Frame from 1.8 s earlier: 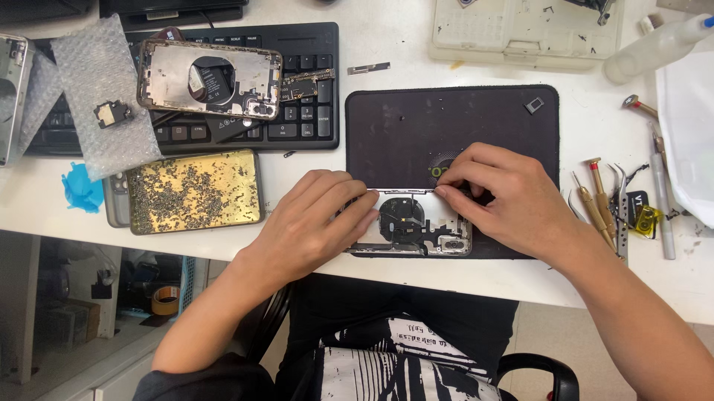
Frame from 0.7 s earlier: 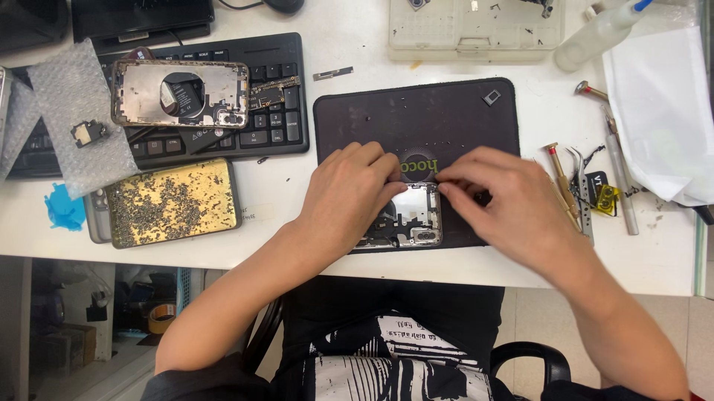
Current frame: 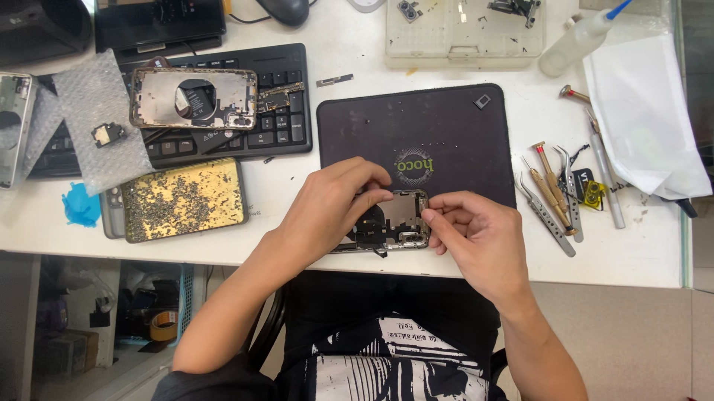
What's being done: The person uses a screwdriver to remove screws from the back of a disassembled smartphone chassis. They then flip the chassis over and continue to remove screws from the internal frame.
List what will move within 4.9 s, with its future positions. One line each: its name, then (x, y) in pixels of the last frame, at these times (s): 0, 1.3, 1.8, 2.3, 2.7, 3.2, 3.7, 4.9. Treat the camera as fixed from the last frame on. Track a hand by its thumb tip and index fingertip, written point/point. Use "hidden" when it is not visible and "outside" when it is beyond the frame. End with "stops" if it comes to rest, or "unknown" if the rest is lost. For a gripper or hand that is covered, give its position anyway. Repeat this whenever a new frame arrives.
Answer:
open silver phone chassis with black coil: (374, 222) (366, 222) (363, 221) (365, 222) (362, 215) (370, 212) (376, 209) (384, 206)
gold precision screwdriver: (549, 196) (549, 196) (549, 196) (549, 196) (549, 196) (549, 196) (549, 196) (585, 162)
left hand: (388, 196)/(382, 183) (397, 217)/(380, 208) (396, 214)/(380, 204) (397, 215)/(381, 204) (396, 192)/(379, 191) (399, 182)/(385, 178) (400, 182)/(391, 177) (386, 242)/(386, 173)
right hand: (426, 214)/(425, 206) (420, 225)/(420, 208) (425, 228)/(413, 214) (430, 228)/(415, 210) (431, 203)/(429, 173) (588, 192)/(591, 178) (569, 201)/(576, 191) (607, 173)/(616, 174)

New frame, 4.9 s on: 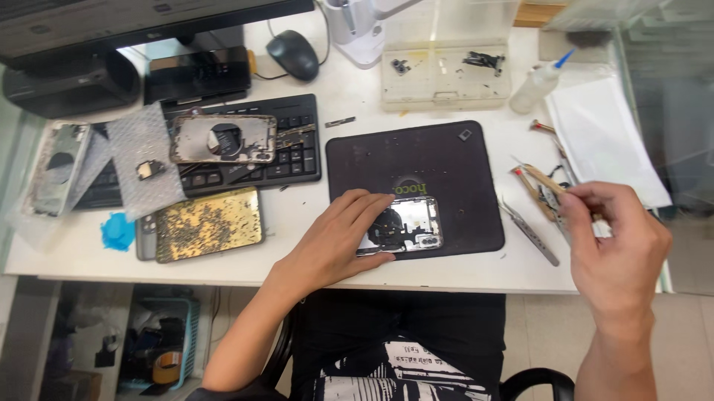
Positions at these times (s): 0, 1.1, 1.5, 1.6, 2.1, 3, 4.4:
gold precision screwdriver: (552, 186) (491, 157) (462, 196) (463, 197) (457, 198) (457, 200) (493, 223)
left hand: (389, 258)/(388, 197) (398, 230)/(397, 202) (414, 219)/(406, 199) (412, 221)/(404, 204) (406, 216)/(402, 211) (405, 220)/(401, 214) (412, 260)/(403, 193)
right hand: (570, 194)/(578, 195) (476, 157)/(511, 117) (449, 203)/(486, 158) (452, 203)/(493, 158) (448, 205)/(485, 156) (446, 207)/(480, 157) (482, 217)/(519, 203)

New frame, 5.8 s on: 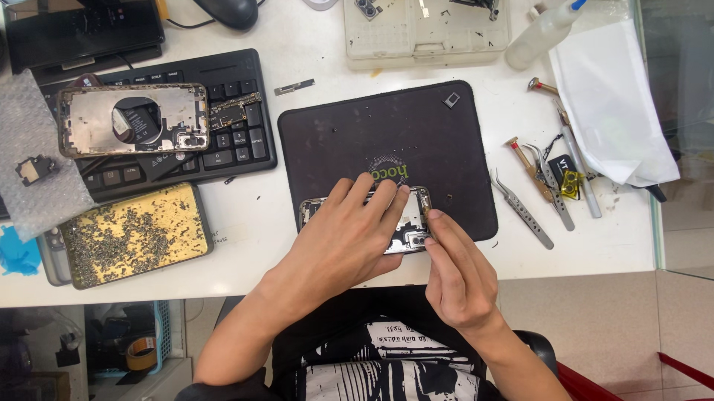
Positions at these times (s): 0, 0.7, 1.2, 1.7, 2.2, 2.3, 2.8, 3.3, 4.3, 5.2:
right hand: (431, 237)/(433, 234) (428, 233)/(426, 230) (430, 232)/(427, 229) (419, 233)/(431, 214) (423, 235)/(422, 216) (420, 235)/(422, 216) (424, 234)/(420, 214) (425, 240)/(420, 219) (418, 234)/(420, 216) (422, 235)/(429, 215)

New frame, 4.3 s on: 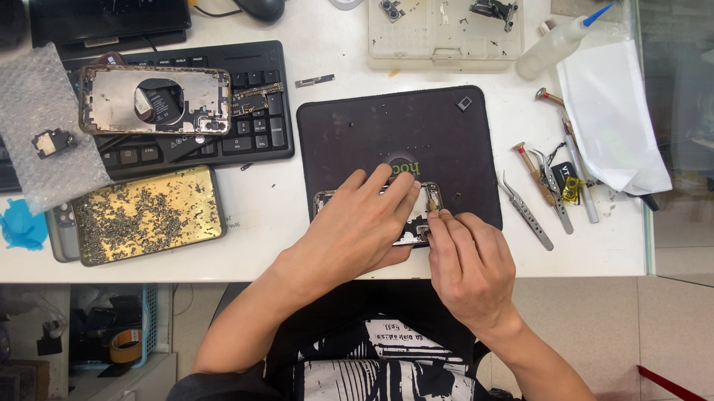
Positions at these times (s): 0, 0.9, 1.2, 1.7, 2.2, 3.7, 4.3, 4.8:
gold precision screwdriver: (433, 211) (434, 213) (434, 212) (465, 244) (514, 160) (471, 179) stops
left hand: (405, 255)/(402, 185) (408, 254)/(406, 185) (409, 253)/(405, 185) (409, 251)/(407, 170) (387, 258)/(388, 184) (406, 207)/(399, 194) (407, 211)/(396, 209) (404, 211)/(398, 207)
right hand: (429, 228)/(433, 210) (433, 229)/(443, 209) (427, 229)/(436, 208) (462, 264)/(477, 255) (507, 154)/(547, 114) (466, 178)/(510, 136) (465, 182)/(508, 139) (462, 185)/(504, 139)

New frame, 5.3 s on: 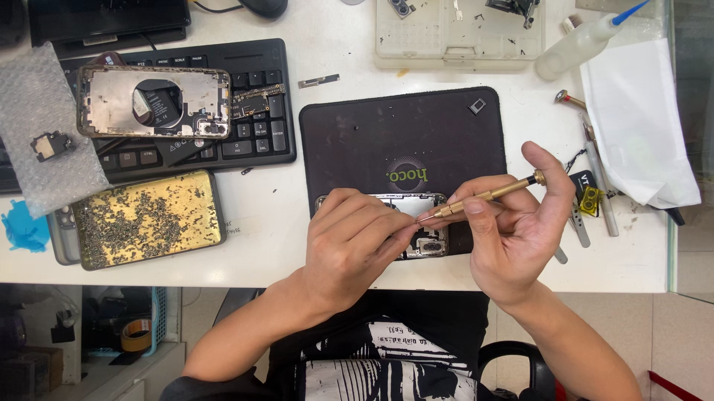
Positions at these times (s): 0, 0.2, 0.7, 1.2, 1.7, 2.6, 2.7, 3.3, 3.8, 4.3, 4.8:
gold precision screwdriver: (483, 197) (482, 198) (479, 201) (492, 256) (442, 228) (434, 220) stops
left hand: (413, 227)/(407, 222) (415, 225)/(407, 224) (417, 229)/(409, 217) (399, 269)/(401, 199) (409, 260)/(405, 192) stops
right hand: (475, 197)/(524, 146) (473, 199)/(523, 147) (469, 202)/(520, 149) (483, 247)/(520, 255) (444, 252)/(450, 250) (438, 242)/(441, 238) (437, 240)/(440, 237) (438, 237)/(437, 235) (438, 238)/(436, 233) (428, 239)/(438, 218) (432, 247)/(431, 223)

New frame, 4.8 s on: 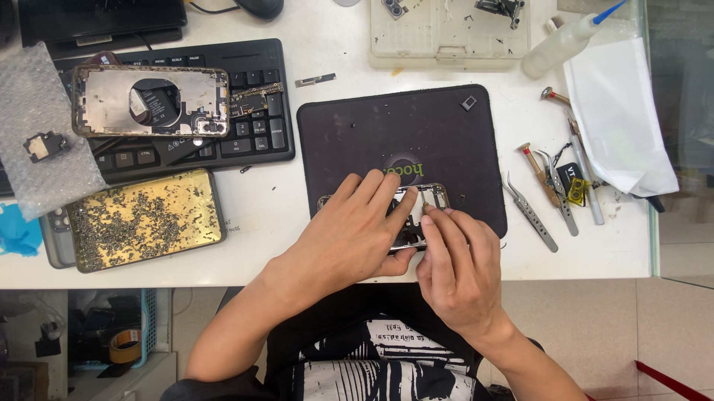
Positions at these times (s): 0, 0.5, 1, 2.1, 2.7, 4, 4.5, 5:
gold precision screwdriver: (428, 212) (428, 212) (428, 211) (428, 212) (426, 213) (511, 237) (504, 227) (509, 177)
left hand: (412, 253)/(405, 190) (411, 254)/(402, 188) (411, 256)/(405, 189) (408, 256)/(400, 190) (408, 258)/(401, 189) (397, 257)/(393, 191) (402, 252)/(389, 189) (401, 249)/(384, 194)
right hand: (430, 240)/(429, 216) (435, 242)/(429, 217) (437, 246)/(425, 220) (429, 236)/(428, 218) (429, 239)/(426, 219) (525, 250)/(538, 226) (521, 238)/(533, 216) (525, 160)/(518, 117)

